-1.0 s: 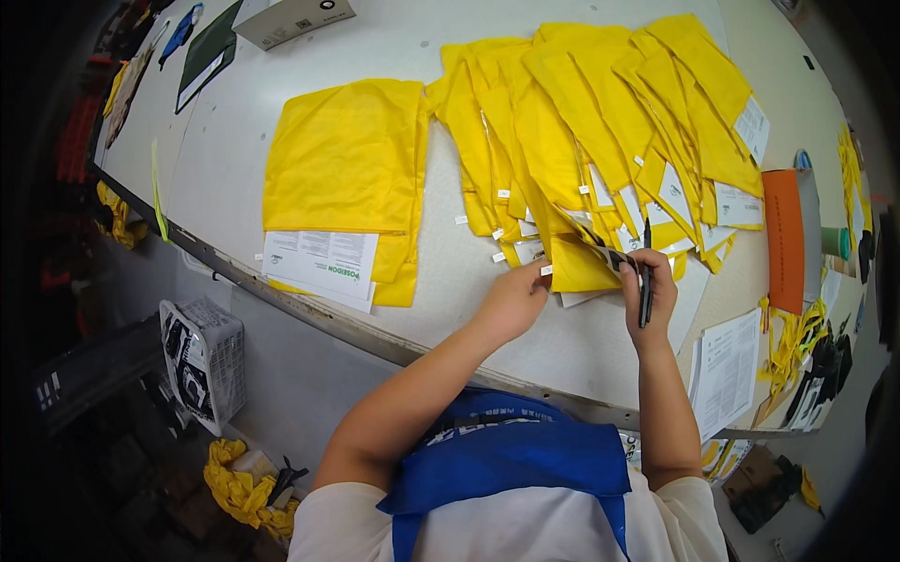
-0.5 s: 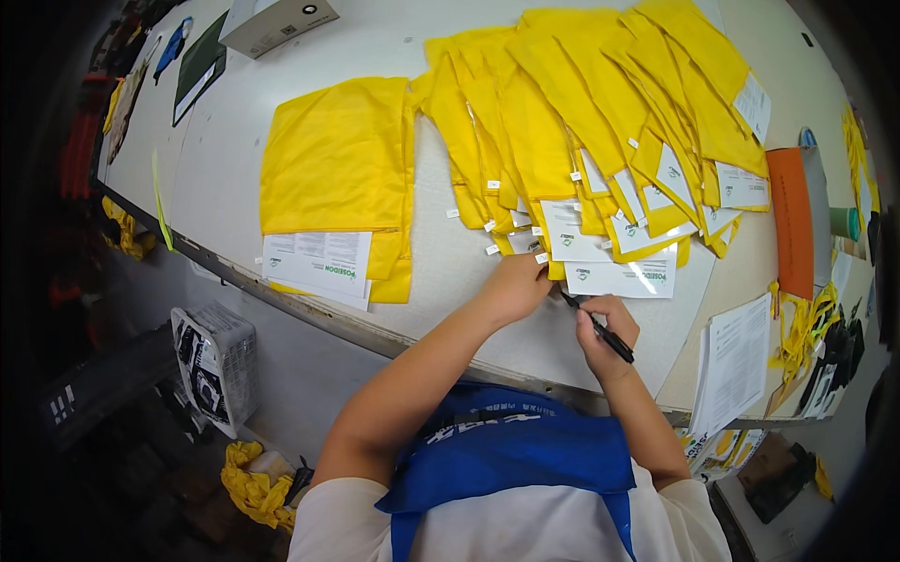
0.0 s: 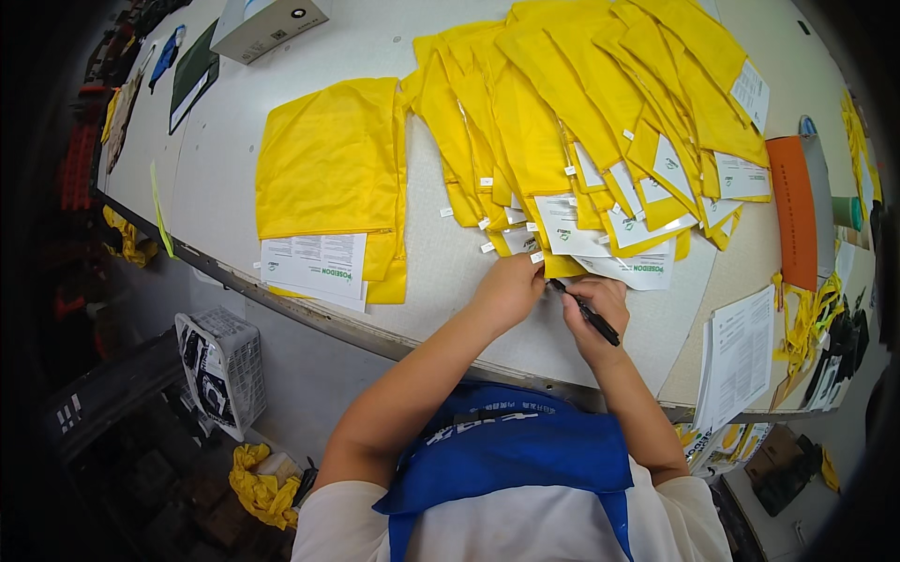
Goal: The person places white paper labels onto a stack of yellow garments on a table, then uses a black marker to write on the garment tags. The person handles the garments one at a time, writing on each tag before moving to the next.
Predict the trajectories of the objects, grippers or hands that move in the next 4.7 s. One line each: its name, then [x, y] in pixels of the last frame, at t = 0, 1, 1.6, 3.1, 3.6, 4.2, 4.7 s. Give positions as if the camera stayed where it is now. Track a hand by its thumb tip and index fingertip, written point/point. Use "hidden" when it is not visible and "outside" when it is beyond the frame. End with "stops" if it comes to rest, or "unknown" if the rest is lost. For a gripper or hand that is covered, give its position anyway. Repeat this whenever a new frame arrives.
black marker: [588, 315] [580, 361] [597, 362] hidden hidden hidden hidden
black marker cap: hidden [517, 303] [547, 326] hidden hidden hidden hidden
neat stack of yellow garments: [332, 188] [332, 188] [332, 188] [330, 197] [539, 126] [548, 132] [498, 134]
fanned pile of yellow garments: [591, 132] [591, 132] [591, 132] [591, 132] [684, 103] [672, 94] [617, 112]
left hand: [538, 276]/[546, 264] [512, 294]/[511, 281] [531, 311]/[531, 297] [291, 224]/[297, 203] [466, 146]/[460, 123] [470, 175]/[434, 142] [487, 157]/[460, 144]
right hand: [565, 300]/[573, 293] [552, 348]/[558, 340] [558, 338]/[565, 335] [386, 212]/[423, 159] [716, 114]/[737, 92] [689, 117]/[686, 104] [719, 84]/[731, 90]

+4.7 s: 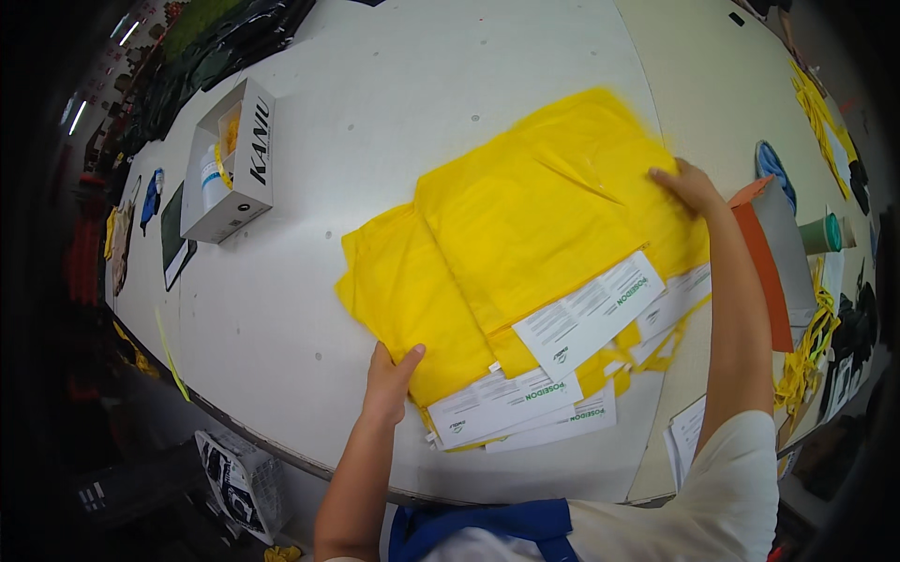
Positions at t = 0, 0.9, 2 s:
neat stack of yellow garments: [429, 320] [399, 317] [489, 319]
fanned pile of yellow garments: [562, 225] [551, 268] [628, 265]
left hand: [420, 349]/[401, 330] [385, 341]/[374, 317] [447, 338]/[438, 294]
right hand: [654, 173]/[672, 165] [653, 308]/[662, 262] [676, 254]/[682, 239]

